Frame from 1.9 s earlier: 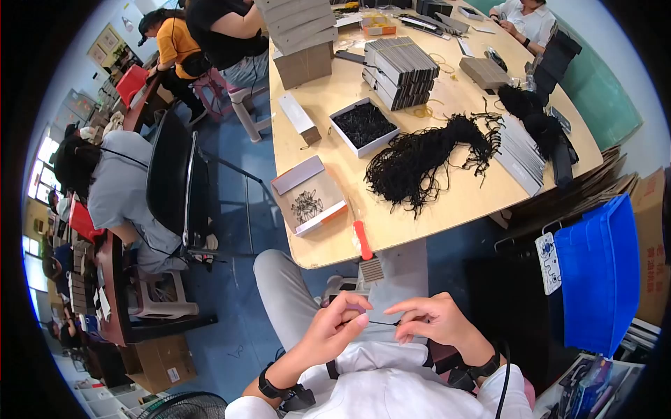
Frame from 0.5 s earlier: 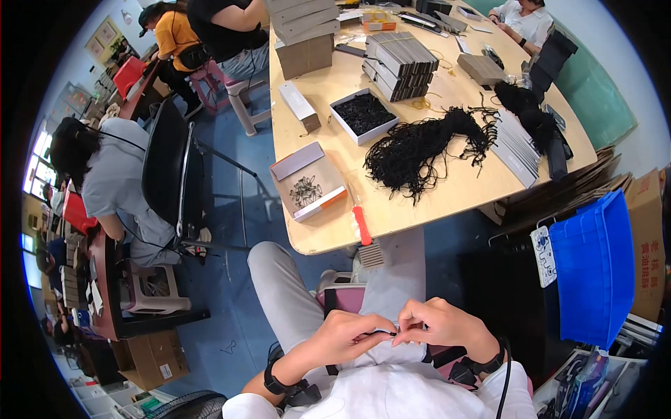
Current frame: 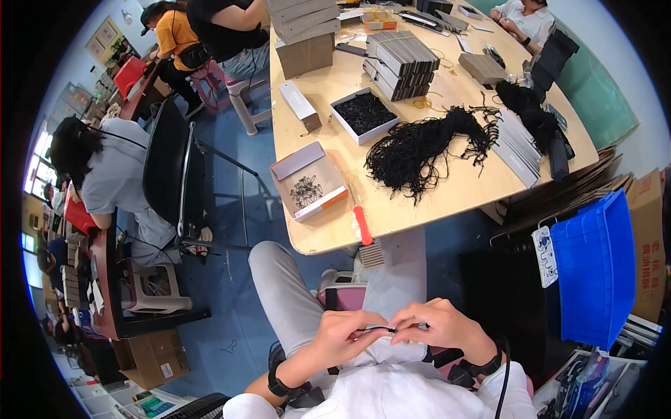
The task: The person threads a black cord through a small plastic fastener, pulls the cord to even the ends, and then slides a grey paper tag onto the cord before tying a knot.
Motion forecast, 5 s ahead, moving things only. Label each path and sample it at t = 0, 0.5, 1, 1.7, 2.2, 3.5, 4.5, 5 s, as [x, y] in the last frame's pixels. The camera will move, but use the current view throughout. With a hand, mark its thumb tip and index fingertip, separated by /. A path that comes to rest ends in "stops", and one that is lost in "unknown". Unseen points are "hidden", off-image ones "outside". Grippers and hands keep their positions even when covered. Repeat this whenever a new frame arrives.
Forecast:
black cord with fastener: [389, 330] [385, 319] [388, 318] [395, 315] [397, 321] [385, 307] [371, 326] [397, 284]
left hand: [387, 334]/[383, 328] [379, 324]/[380, 315] [372, 322]/[374, 310] [390, 317]/[392, 312] [389, 319]/[391, 314] [365, 311]/[369, 300] [336, 306]/[335, 298] [364, 283]/[364, 271]
right hand: [395, 342]/[395, 326] [392, 325]/[391, 315] [392, 323]/[398, 313] [398, 322]/[401, 305] [404, 320]/[405, 319] [404, 308]/[406, 304] [403, 331]/[404, 325] [432, 286]/[427, 281]

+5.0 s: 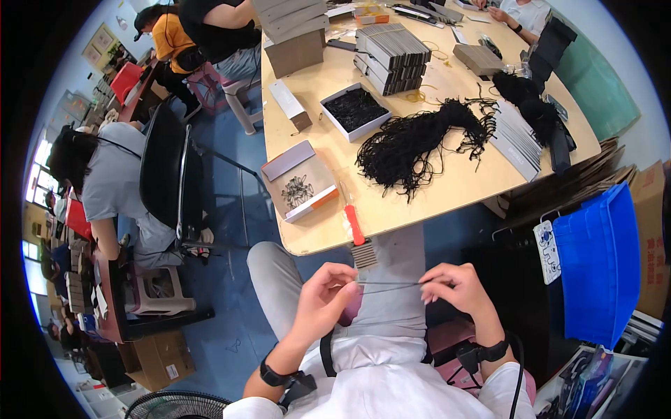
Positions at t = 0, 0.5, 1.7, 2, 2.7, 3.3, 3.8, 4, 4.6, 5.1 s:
black cord with fastener: [390, 285] [383, 274] [389, 283] [389, 294] [388, 308] [376, 289] [344, 229] [378, 221] [470, 143] hidden
grey and black paper tag: hidden hidden [373, 272] [379, 297] [386, 315] [393, 303] [415, 272] [431, 250] [509, 169] [511, 157]
left hand: [355, 284]/[355, 272] [355, 276]/[360, 269] [360, 281]/[359, 279] [365, 299]/[365, 298] [379, 315]/[381, 301] [373, 275]/[364, 264] [315, 207]/[305, 202] [345, 199]/[338, 193] [459, 152]/[450, 129] [300, 194]/[301, 182]
right hand: [426, 286]/[422, 281] [396, 279]/[395, 280] [402, 290]/[399, 289] [406, 294]/[403, 288] [392, 316]/[395, 296] [383, 314]/[381, 278] [427, 291]/[430, 264] [455, 265]/[451, 254] [525, 182]/[527, 180] [527, 165]/[539, 157]

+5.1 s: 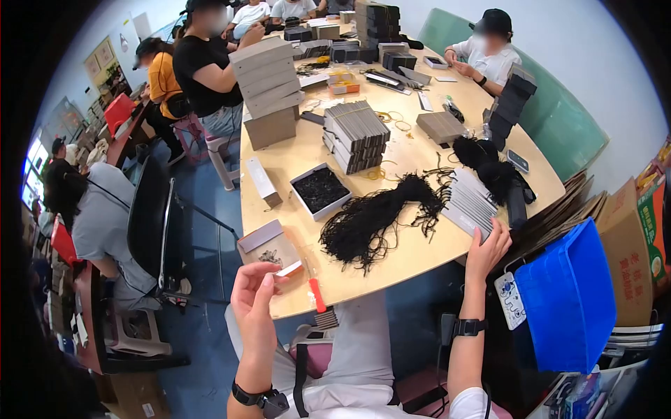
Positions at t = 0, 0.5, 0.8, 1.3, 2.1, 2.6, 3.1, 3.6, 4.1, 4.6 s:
black cord with fastener: hidden hidden [340, 276] [319, 317] [325, 301] [326, 305] [329, 306] [332, 305] [325, 306] [334, 334]
small safety pin: hidden hidden hidden hidden [321, 300] [322, 304] [325, 305] [328, 307] [294, 297] hidden
left hand: [269, 277]/[270, 266] [251, 273]/[249, 265] [268, 255]/[265, 249] [265, 244]/[261, 239] [314, 305]/[310, 290] [316, 313]/[314, 302] [318, 312]/[314, 302] [324, 314]/[320, 302] [290, 298]/[290, 298] [328, 331]/[330, 330]
right hand: [479, 230]/[490, 221] [355, 270]/[359, 267] [332, 300]/[331, 297] [320, 321]/[325, 319] [328, 308]/[330, 293] [332, 303]/[337, 301] [334, 308]/[340, 300] [336, 307]/[340, 303] [368, 316]/[364, 308] [337, 323]/[338, 322]

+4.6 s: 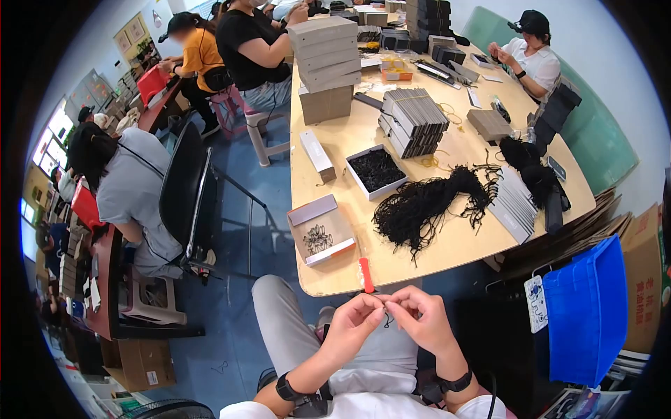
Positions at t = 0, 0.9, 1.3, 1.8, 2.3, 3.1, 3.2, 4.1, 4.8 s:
black cord with fastener: [387, 314] [382, 330] [384, 321] [390, 322] [388, 328] [386, 338] [385, 340] [390, 335] [390, 334]
left hand: [382, 311]/[382, 310] [379, 338]/[380, 334] [374, 321]/[374, 317] [379, 325]/[385, 319] [380, 333]/[383, 323] [385, 335]/[384, 332] [386, 334]/[384, 332] stops
right hand: [391, 304]/[392, 303] [384, 326]/[385, 318] [382, 329]/[390, 321] [382, 330]/[395, 318] [383, 335]/[393, 325] [393, 331]/[391, 327] [392, 330]/[391, 327] [398, 324]/[395, 322] [396, 325]/[395, 324]

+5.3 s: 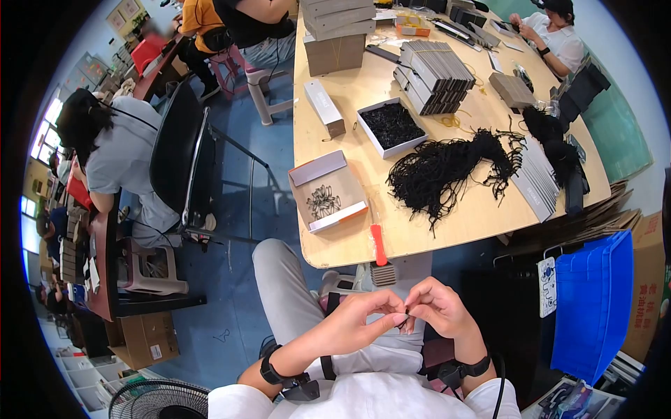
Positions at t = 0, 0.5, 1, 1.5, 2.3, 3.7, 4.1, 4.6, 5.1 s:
black cord with fastener: [405, 317] [404, 317] [401, 301] [392, 309] [389, 318] [392, 296] [384, 294] [394, 291] [393, 298]
left hand: [403, 316]/[403, 317] [401, 317]/[400, 316] [389, 302]/[388, 308] [399, 314]/[399, 305] [383, 318]/[386, 318] [385, 297]/[386, 291] [384, 295]/[385, 290] [391, 293]/[394, 289] [390, 299]/[390, 297]
right hand: [412, 307]/[409, 303] [405, 310]/[408, 306] [409, 295]/[413, 294] [408, 306]/[409, 303] [396, 313]/[399, 309] [400, 297]/[405, 290] [399, 293]/[401, 288] [406, 295]/[406, 284] [410, 299]/[409, 292]

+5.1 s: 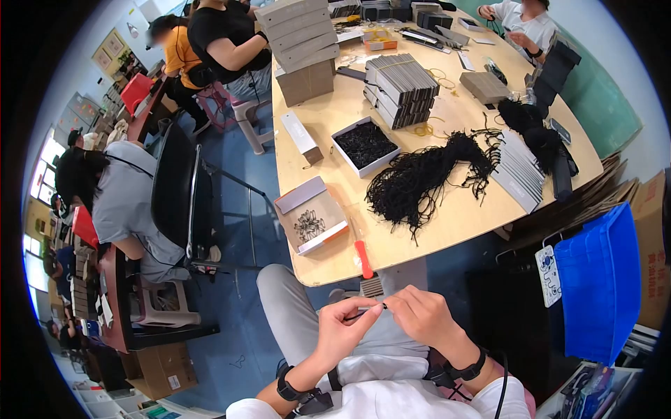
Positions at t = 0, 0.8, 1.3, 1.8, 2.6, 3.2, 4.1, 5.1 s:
black cord with fastener: [380, 307] [379, 321] [382, 335] stops
left hand: [376, 308]/[377, 306] [370, 315]/[366, 306] [375, 337]/[378, 327] [376, 337]/[378, 332] [376, 335]/[377, 333] [378, 341]/[380, 337] [367, 340]/[368, 335] [354, 332]/[354, 320]
right hand: [396, 306]/[393, 300] [390, 325]/[395, 320] [390, 340]/[388, 327] [397, 334]/[392, 331] [396, 334]/[393, 330] [399, 332]/[399, 330] [400, 340]/[401, 334] [420, 335]/[423, 332]

